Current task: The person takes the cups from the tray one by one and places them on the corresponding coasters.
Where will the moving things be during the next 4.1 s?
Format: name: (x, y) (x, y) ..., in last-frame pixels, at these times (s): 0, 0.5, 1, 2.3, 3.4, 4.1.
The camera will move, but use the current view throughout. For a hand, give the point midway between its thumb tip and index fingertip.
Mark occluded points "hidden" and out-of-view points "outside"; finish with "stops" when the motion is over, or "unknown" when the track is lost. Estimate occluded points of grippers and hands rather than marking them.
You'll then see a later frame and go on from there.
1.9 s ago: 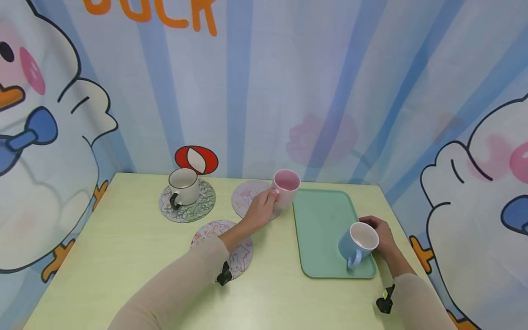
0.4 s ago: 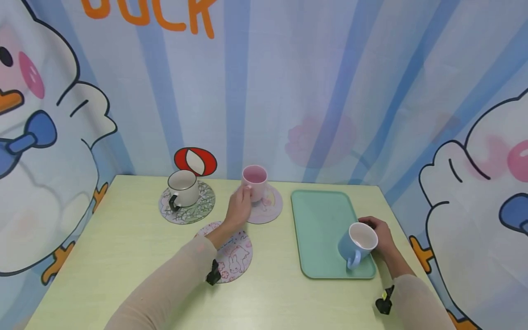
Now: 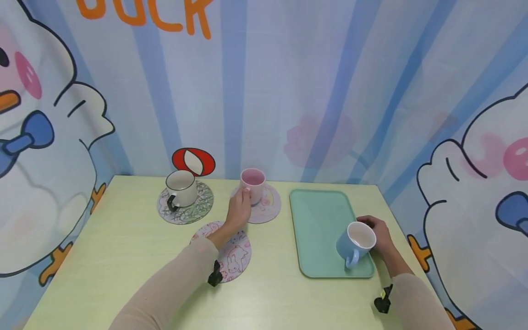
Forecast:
left hand: (250, 188) (253, 191) (254, 194) (247, 194) (265, 193) (287, 205)

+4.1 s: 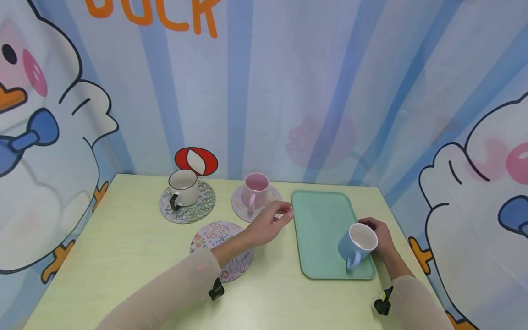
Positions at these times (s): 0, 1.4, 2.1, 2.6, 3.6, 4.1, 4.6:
left hand: (289, 206) (323, 231) (334, 243) (342, 252) (347, 259) (339, 257) (336, 250)

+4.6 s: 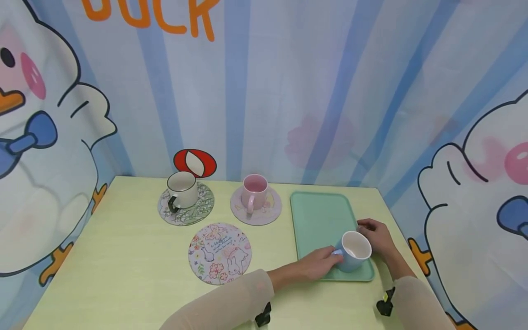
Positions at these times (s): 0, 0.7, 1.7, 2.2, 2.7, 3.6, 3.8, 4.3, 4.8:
light blue mug: (353, 251) (351, 252) (347, 240) (338, 234) (324, 234) (289, 230) (280, 227) (262, 213) (244, 212)
left hand: (334, 251) (331, 249) (327, 239) (319, 235) (305, 235) (273, 234) (265, 231) (250, 221) (234, 221)

